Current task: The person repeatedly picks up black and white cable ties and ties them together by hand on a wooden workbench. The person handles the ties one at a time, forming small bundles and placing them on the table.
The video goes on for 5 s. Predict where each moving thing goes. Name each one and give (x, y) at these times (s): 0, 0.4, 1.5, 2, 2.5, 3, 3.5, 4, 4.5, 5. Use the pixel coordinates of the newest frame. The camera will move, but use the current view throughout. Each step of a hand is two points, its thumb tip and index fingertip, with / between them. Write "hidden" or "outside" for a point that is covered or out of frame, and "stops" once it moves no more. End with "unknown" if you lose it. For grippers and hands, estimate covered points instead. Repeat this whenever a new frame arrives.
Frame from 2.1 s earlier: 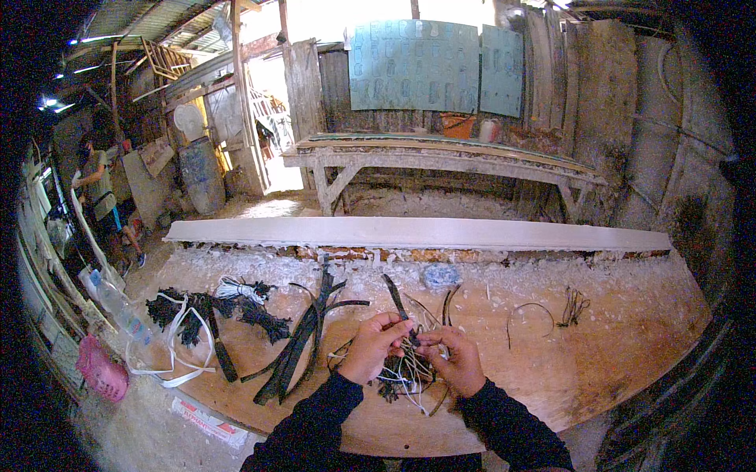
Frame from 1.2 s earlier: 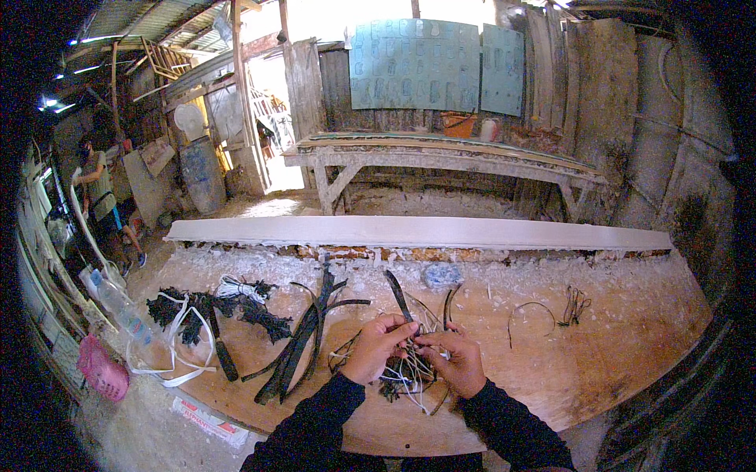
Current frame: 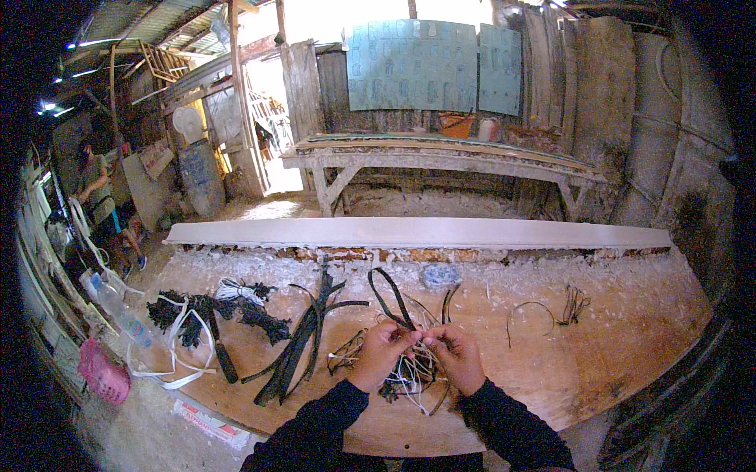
long flat black strap: (387, 291) (420, 310) (420, 291) (441, 287) (440, 287) (447, 314) (466, 314) (433, 332) (457, 393) (454, 316)
left hand: (419, 334)/(419, 333) (418, 341)/(415, 340) (424, 338)/(420, 336) (425, 338)/(422, 336) (421, 336)/(422, 332) (425, 343)/(419, 323) (424, 340)/(413, 315) (427, 346)/(415, 321) (428, 345)/(421, 325) (423, 340)/(404, 309)
right hand: (427, 341)/(426, 337) (425, 343)/(417, 347) (432, 339)/(430, 338) (430, 340)/(429, 336) (431, 341)/(435, 339) (427, 358)/(422, 351) (437, 349)/(436, 343) (435, 338)/(436, 338) stops

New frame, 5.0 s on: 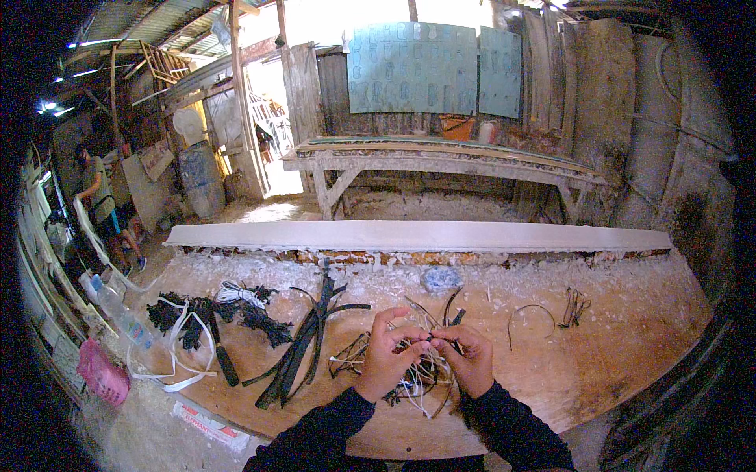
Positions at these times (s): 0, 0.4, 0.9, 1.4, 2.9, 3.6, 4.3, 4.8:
long flat black strap: (456, 320) (453, 320) (444, 322) (455, 393) (459, 395) (461, 397) (460, 393) (455, 381)
left hand: (426, 344)/(406, 313) (425, 345)/(419, 335) (424, 345)/(416, 339) (425, 342)/(419, 338) (427, 345)/(428, 340) (419, 338)/(422, 338) (429, 351)/(431, 338) (424, 350)/(429, 340)

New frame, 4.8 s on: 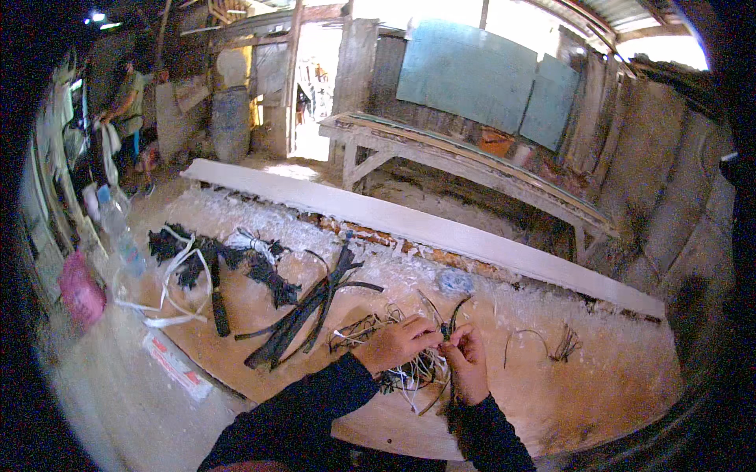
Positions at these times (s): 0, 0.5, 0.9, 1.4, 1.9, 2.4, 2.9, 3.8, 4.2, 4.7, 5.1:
thin black tie: (444, 335) (442, 329) (447, 334) (445, 329) (438, 324) (445, 334) (442, 319) (458, 351) (422, 316) (416, 332) (460, 351)
small white tie: hidden hidden (477, 317) (491, 315) (489, 349) (493, 315) (492, 313) (495, 314) (465, 342) (443, 361) (495, 312)
left hand: (428, 346)/(437, 338) (438, 343)/(433, 328) (435, 346)/(444, 321) (426, 328)/(433, 316) (416, 318)/(414, 319) (438, 340)/(435, 337) (417, 319)/(410, 317) (442, 381)/(436, 375) (406, 308)/(399, 306) (405, 313)/(405, 310) (445, 382)/(437, 375)
right hand: (443, 343)/(453, 339) (445, 349)/(459, 347) (468, 336)/(470, 318) (476, 325)/(481, 324) (468, 344)/(466, 335) (459, 333)/(466, 322) (470, 328)/(470, 326) (477, 326)/(482, 329) (444, 343)/(445, 338) (421, 366)/(427, 361) (473, 325)/(478, 329)

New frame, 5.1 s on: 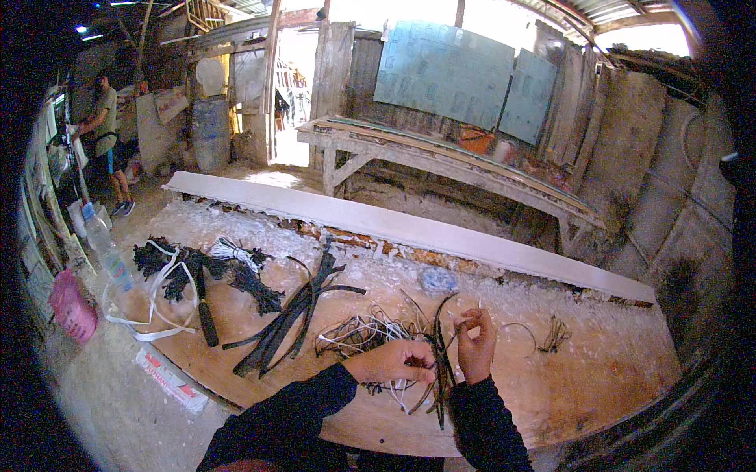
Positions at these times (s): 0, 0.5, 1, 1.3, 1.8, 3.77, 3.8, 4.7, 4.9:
thin black tie: (445, 348) (397, 318) (405, 336) (447, 349) (407, 317) (384, 332) (384, 332) (450, 347) (450, 345)
small white tie: (478, 308) (441, 347) (430, 360) (481, 308) (450, 338) (408, 372) (408, 372) (479, 309) hidden
left hand: (432, 379)/(423, 373) (381, 303)/(376, 301) (393, 321)/(398, 318) (428, 384)/(430, 379) (388, 310)/(385, 305) (378, 310)/(377, 307) (378, 309)/(377, 306) (438, 383)/(440, 383) (439, 382)/(439, 385)
right hand: (457, 322)/(462, 325) (419, 352)/(421, 347) (408, 362)/(415, 361) (461, 325)/(467, 328) (432, 333)/(434, 329) (389, 379)/(390, 370) (388, 379)/(389, 369) (450, 323)/(456, 322) (450, 321)/(450, 321)

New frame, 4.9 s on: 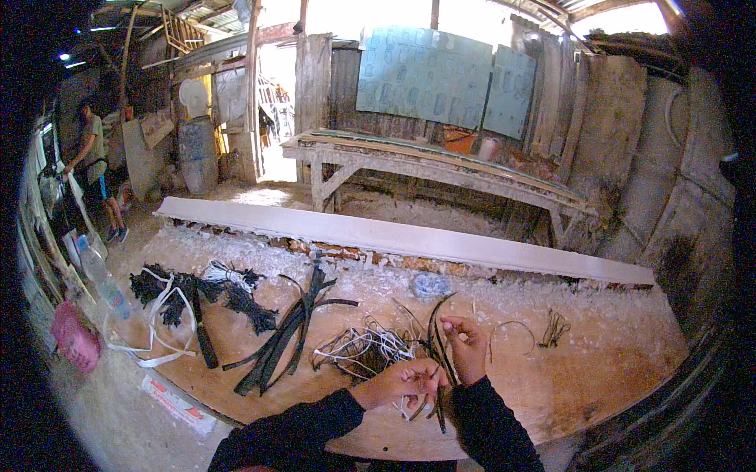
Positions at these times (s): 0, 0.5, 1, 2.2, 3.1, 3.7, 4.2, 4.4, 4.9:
long flat black strap: (439, 395) (439, 395) (439, 395) (439, 395) (439, 395) (436, 389) (434, 385) (434, 385) (415, 342)
thin black tie: (445, 349) (402, 325) (394, 329) (398, 341) (406, 323) (373, 340) hidden hidden hidden
left hand: (436, 387)/(436, 391) (378, 315)/(375, 308) (373, 315)/(368, 315) (386, 323)/(382, 324) (372, 311)/(378, 316) (365, 312)/(366, 319) (375, 310)/(368, 305) (370, 310)/(368, 300) (389, 335)/(401, 323)
right hand: (444, 326)/(444, 326) (426, 343)/(430, 345) (416, 353)/(421, 353) (414, 370)/(415, 365) (440, 334)/(439, 333) (391, 368)/(395, 369) (429, 350)/(438, 345) (428, 357)/(436, 339) (423, 351)/(421, 344)

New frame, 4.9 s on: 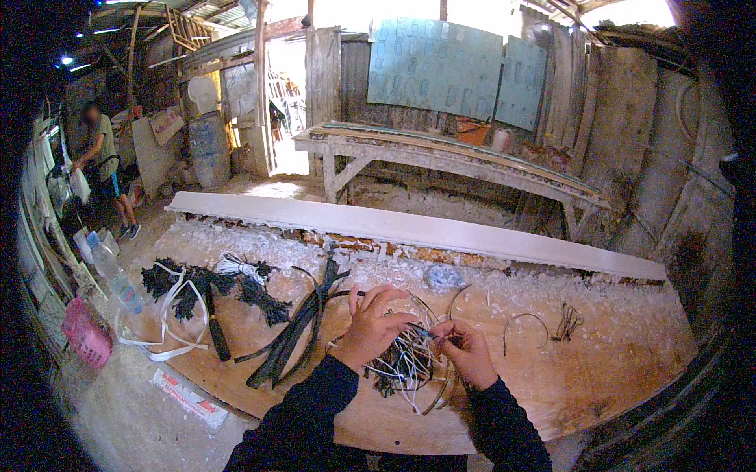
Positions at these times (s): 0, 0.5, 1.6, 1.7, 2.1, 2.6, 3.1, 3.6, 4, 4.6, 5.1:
long flat black strap: (430, 334) (416, 311) (438, 303) (442, 302) (459, 306) (459, 307) (442, 259) (408, 284) (412, 290) (403, 288) (386, 291)
small white tie: hidden hidden (490, 300) (495, 304) (515, 306) (523, 306) (493, 302) (443, 357) stops
left hand: (403, 327)/(415, 314) (362, 281)/(367, 271) (373, 302)/(378, 296) (374, 304)/(379, 299) (380, 315)/(382, 310) (380, 319)/(382, 312) (402, 319)/(398, 321) (418, 327)/(420, 331) stops
right hand: (437, 343)/(435, 336) (454, 329)/(451, 329) (509, 300)/(504, 307) (511, 299)/(508, 304) (532, 296)/(528, 297) (536, 297)/(536, 298) (496, 308)/(500, 307) (433, 351)/(433, 344) stops

